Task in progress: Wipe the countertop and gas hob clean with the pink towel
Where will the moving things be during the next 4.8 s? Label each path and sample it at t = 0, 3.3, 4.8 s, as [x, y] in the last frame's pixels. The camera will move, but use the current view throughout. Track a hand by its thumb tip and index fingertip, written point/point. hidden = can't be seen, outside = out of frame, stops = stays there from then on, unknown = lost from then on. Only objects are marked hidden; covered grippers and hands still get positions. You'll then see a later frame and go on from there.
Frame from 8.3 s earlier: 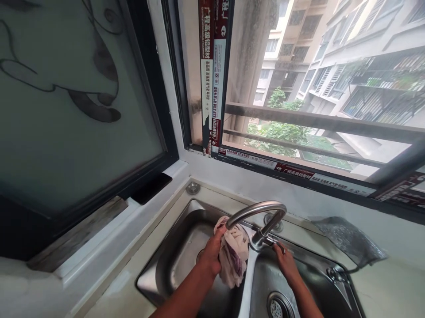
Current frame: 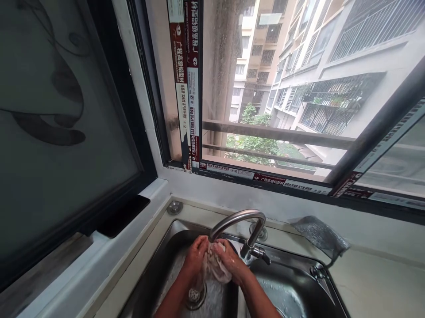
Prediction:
pink towel: [216, 264] [217, 262] [206, 272]

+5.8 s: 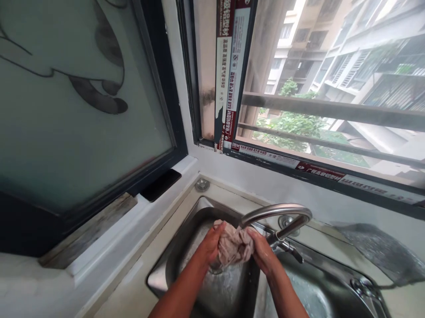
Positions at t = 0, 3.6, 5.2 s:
pink towel: [233, 246] [222, 228] [230, 244]
right hand: [248, 225]/[239, 227] [218, 230]/[219, 227] unknown

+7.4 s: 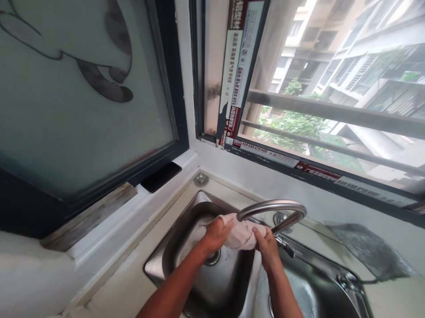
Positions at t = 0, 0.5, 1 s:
pink towel: [240, 233] [223, 221] [221, 234]
right hand: [253, 227]/[255, 227] [235, 218]/[232, 217] [242, 218]/[243, 213]

